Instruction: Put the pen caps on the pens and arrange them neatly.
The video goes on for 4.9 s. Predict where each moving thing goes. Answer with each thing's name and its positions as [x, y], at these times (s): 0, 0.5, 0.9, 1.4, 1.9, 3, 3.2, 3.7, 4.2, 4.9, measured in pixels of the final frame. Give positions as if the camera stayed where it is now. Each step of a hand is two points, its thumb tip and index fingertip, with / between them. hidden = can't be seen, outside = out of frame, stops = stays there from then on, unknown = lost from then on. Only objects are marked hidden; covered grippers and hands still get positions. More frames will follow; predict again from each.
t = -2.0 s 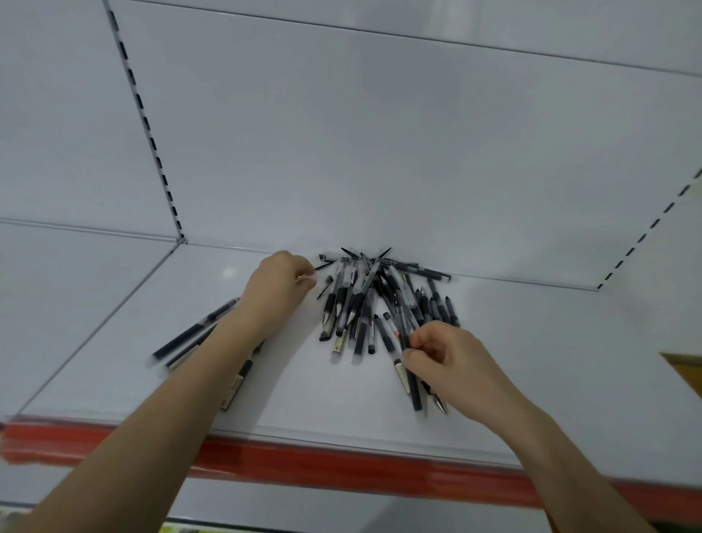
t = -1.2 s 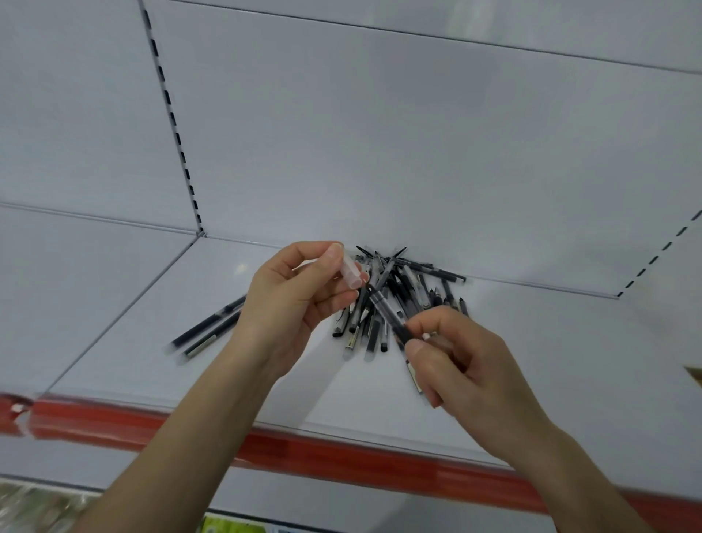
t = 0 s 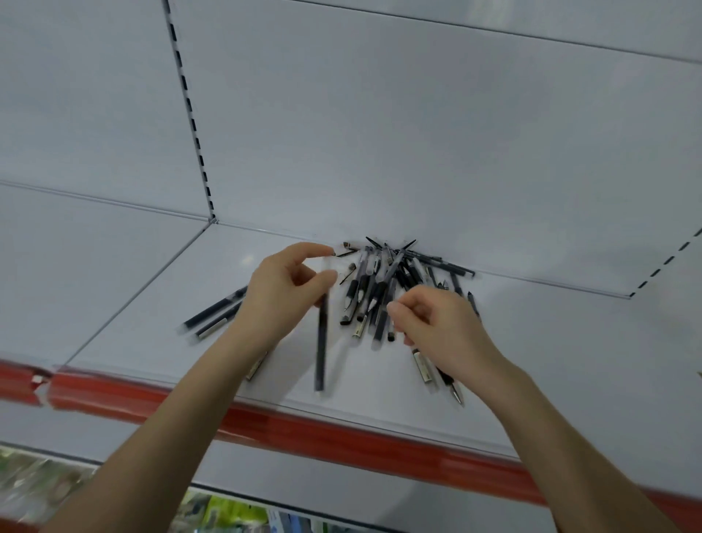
black gel pen: [321, 335] [291, 359] stops
translucent pen cap: [327, 273] [313, 299] [303, 317] stops
black gel pen with label: hidden hidden [390, 320] [433, 309] [417, 303] [404, 317] [399, 318] [331, 330] [278, 347] [278, 347]
translucent pen cap: hidden hidden hidden [344, 261] [347, 254] [363, 270] [370, 269] [329, 276] [316, 289] [300, 303]
black gel pen: hidden hidden hidden hidden [386, 313] [386, 313] [386, 313] [386, 313] [375, 311] [428, 319]
left hand: [332, 268]/[337, 251] [318, 290]/[312, 273] [323, 266]/[325, 267] [347, 251]/[356, 238] [343, 241]/[355, 229] [360, 252]/[372, 236] [366, 249]/[367, 241] [331, 256]/[334, 251] [300, 270]/[293, 262] [341, 254]/[343, 249]
right hand: [388, 302]/[392, 320] [381, 327]/[389, 326] [384, 327]/[402, 341] [429, 310]/[427, 318] [420, 315]/[416, 312] [406, 326]/[392, 335] [394, 324]/[388, 341] [377, 311]/[379, 339] [381, 313]/[394, 320] [422, 320]/[423, 329]

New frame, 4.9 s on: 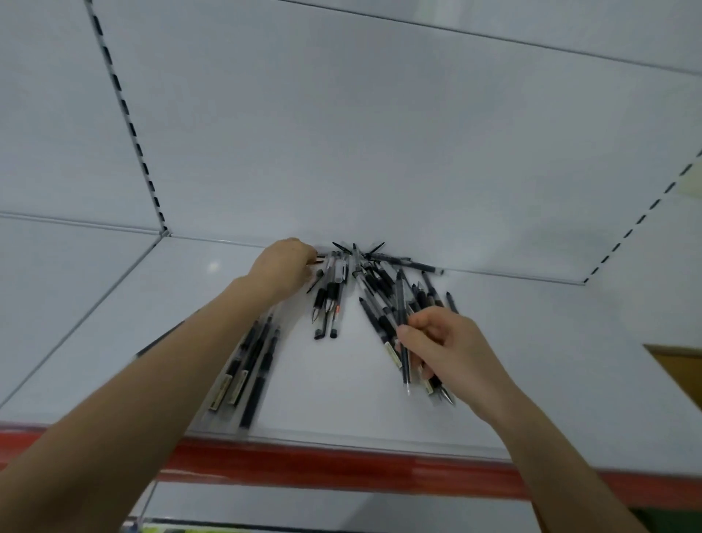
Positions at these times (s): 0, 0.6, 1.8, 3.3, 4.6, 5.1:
black gel pen: [404, 335] [351, 312] [377, 316] [285, 386] hidden hidden
translucent pen cap: hidden [309, 254] [352, 269] hidden hidden hidden
black gel pen with label: [380, 332] [380, 332] [380, 332] [380, 332] [363, 341] [371, 317]
translucent pen cap: hidden hidden hidden [398, 267] [433, 285] [415, 264]
left hand: [308, 261]/[310, 256] [303, 236]/[314, 231] [343, 252]/[351, 242] [339, 298]/[333, 304] [368, 323]/[363, 309] [372, 318]/[386, 316]
right hand: [397, 327]/[398, 337] [356, 321]/[355, 335] [374, 310]/[371, 334] [393, 256]/[396, 264] [425, 286]/[431, 275] [422, 247]/[421, 236]

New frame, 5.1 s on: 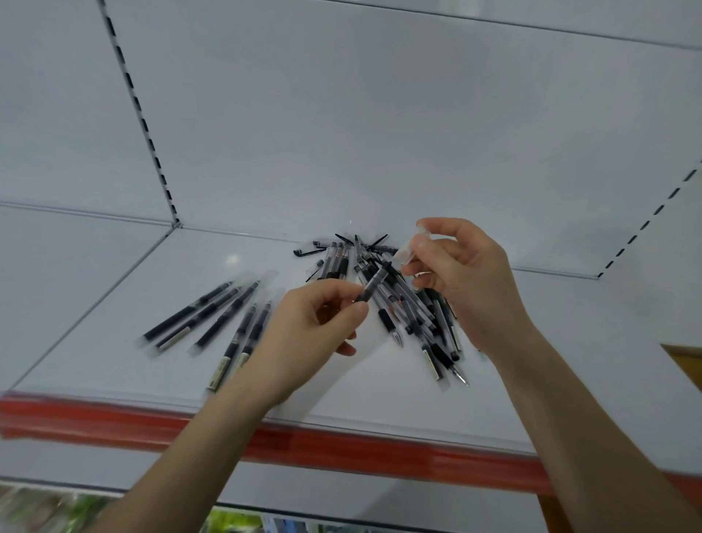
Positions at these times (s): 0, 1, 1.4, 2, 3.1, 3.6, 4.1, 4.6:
black gel pen with label: [359, 301] [358, 302] [261, 306] hidden hidden hidden hidden hidden
translucent pen cap: [407, 252] [391, 260] [286, 272] hidden hidden hidden hidden hidden
clear pen with black grip: [381, 308] [381, 308] [382, 312] [391, 277] [407, 294] [395, 317] [390, 330] [382, 331]
clear pen cap with black clip: [307, 252] [307, 252] [307, 252] [307, 252] [312, 253] [321, 224] [348, 243] [344, 257]
left hand: [363, 304]/[375, 302] [360, 300]/[372, 305] [267, 295]/[268, 297] [284, 283]/[282, 274] [293, 266]/[293, 267] [311, 212]/[311, 204] [337, 230]/[339, 223] [333, 241]/[334, 239]
right hand: [413, 234]/[413, 223] [392, 262]/[392, 246] [374, 300]/[382, 299] [387, 287]/[392, 249] [382, 266]/[392, 284] [370, 272]/[368, 300] [358, 277]/[359, 309] [343, 274]/[348, 306]

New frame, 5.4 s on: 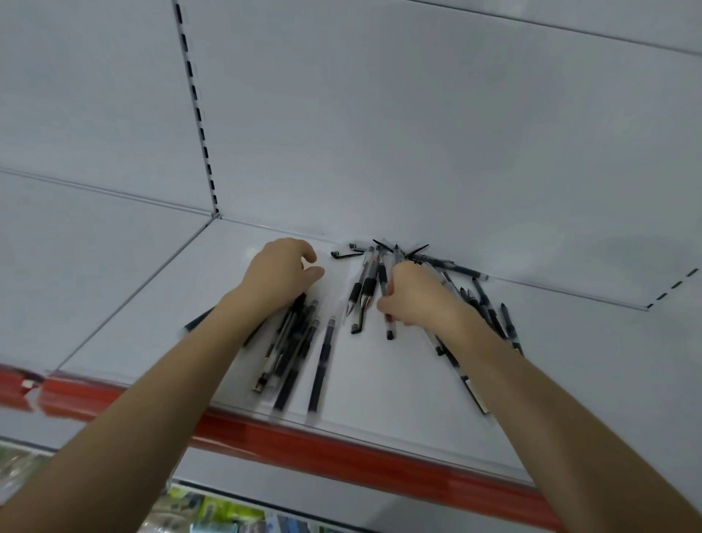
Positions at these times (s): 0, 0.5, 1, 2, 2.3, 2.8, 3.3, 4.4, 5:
clear grip pen with orange label: [387, 302] [448, 320] [458, 293] [434, 306] [422, 308] [295, 317] [279, 320] [280, 327] hidden
clear pen cap with black clip: [346, 255] [353, 254] [359, 247] [384, 253] [375, 249] [302, 254] hidden hidden hidden
clear pen with black grip: [358, 284] [358, 284] [358, 284] [358, 284] [358, 284] [358, 284] [385, 279] [461, 248] [447, 275]
clear pen cap with black clip: hidden hidden hidden hidden hidden [360, 250] [360, 250] [375, 233] [373, 245]
left hand: [319, 261]/[313, 252] [341, 248]/[337, 240] [349, 247]/[352, 242] [374, 239]/[389, 233] [367, 230]/[379, 224] [308, 245]/[308, 229] [295, 257]/[285, 244] [368, 233]/[369, 231] [394, 255]/[389, 247]
right hand: [387, 301]/[400, 302] [429, 294]/[428, 303] [450, 282]/[442, 285] [419, 295]/[417, 312] [402, 290]/[398, 308] [381, 280]/[373, 285] [367, 292]/[359, 286] [441, 245]/[419, 234] [423, 272]/[397, 261]

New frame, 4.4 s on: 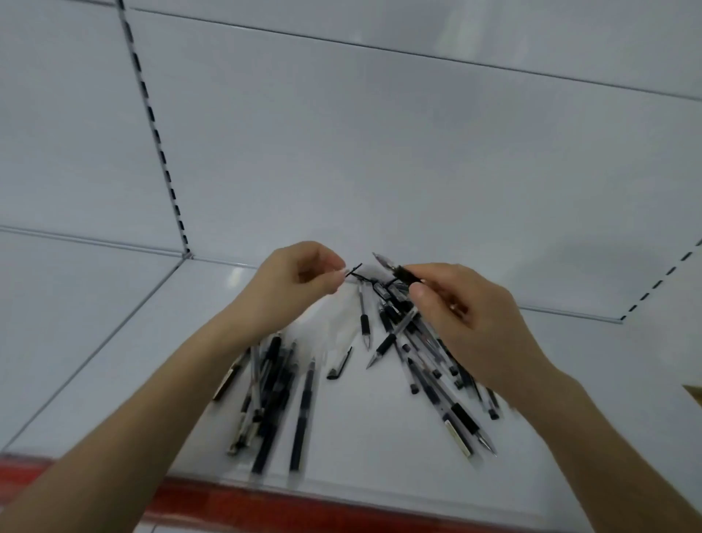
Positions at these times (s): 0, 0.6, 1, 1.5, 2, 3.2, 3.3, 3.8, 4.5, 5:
clear pen with black grip: [433, 295] [420, 329] [408, 347] [252, 387] [224, 390] stops
clear pen cap with black clip: [349, 273] [345, 294] [348, 298] [252, 315] hidden [250, 322] stops
black gel pen with label: [441, 409] [441, 409] [441, 409] [441, 409] [441, 409] [373, 396] [376, 393] [380, 385] [405, 386] [401, 382]
translucent pen cap: hidden hidden hidden hidden hidden [462, 341] [457, 337] [457, 335] [466, 318] [448, 329]
left hand: [342, 272]/[344, 269] [368, 300]/[362, 292] [363, 300]/[368, 291] [267, 295]/[260, 292] [284, 294]/[272, 278] [371, 369]/[364, 368] [396, 382]/[371, 382] [380, 370]/[374, 367] [417, 383]/[418, 389] [412, 376]/[417, 390]
right hand: [415, 285]/[392, 274] [398, 317]/[372, 303] [377, 325]/[367, 326] [335, 319]/[348, 325] [362, 322]/[363, 320] [462, 339]/[458, 336] [455, 334]/[453, 332] [459, 340]/[451, 334] [473, 307]/[462, 286] [457, 322]/[445, 314]

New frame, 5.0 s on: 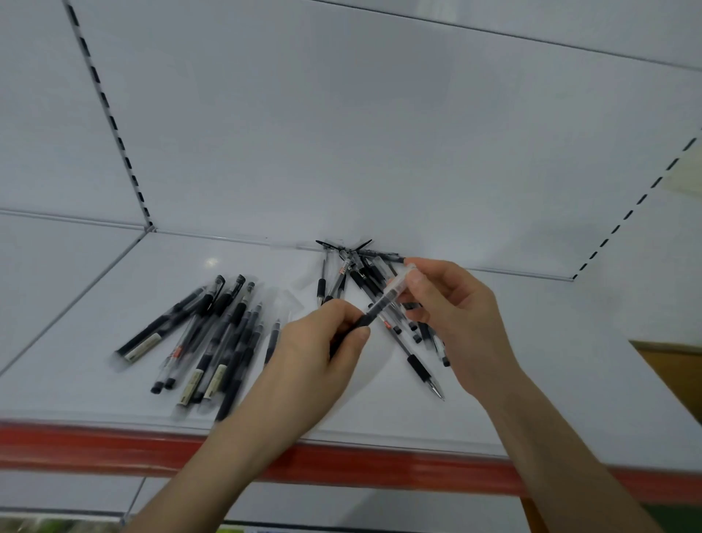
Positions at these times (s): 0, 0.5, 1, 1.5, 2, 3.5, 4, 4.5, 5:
black gel pen with label: [353, 327] [320, 314] [206, 314] hidden hidden hidden hidden hidden hidden
translucent pen cap: [400, 280] [359, 274] [231, 295] hidden hidden hidden hidden hidden hidden
black gel pen with label: hidden hidden [449, 313] [449, 313] [449, 313] [468, 304] [408, 293] [392, 301] [370, 289]
translucent pen cap: hidden hidden hidden hidden [476, 301] [524, 300] [485, 253] [453, 266] [462, 250]
left hand: [366, 324]/[369, 335] [326, 315]/[333, 320] [209, 308]/[202, 307] [257, 304]/[255, 299] [403, 316]/[407, 320] [453, 309]/[440, 316] [388, 308]/[402, 304] [383, 308]/[387, 310] [361, 298]/[366, 297]
right hand: [409, 274]/[398, 267] [370, 266]/[361, 261] [290, 300]/[295, 299] [343, 271]/[345, 283] [481, 301]/[474, 297] [528, 292]/[526, 294] [495, 236]/[484, 243] [468, 251]/[449, 257] [440, 266]/[445, 243]

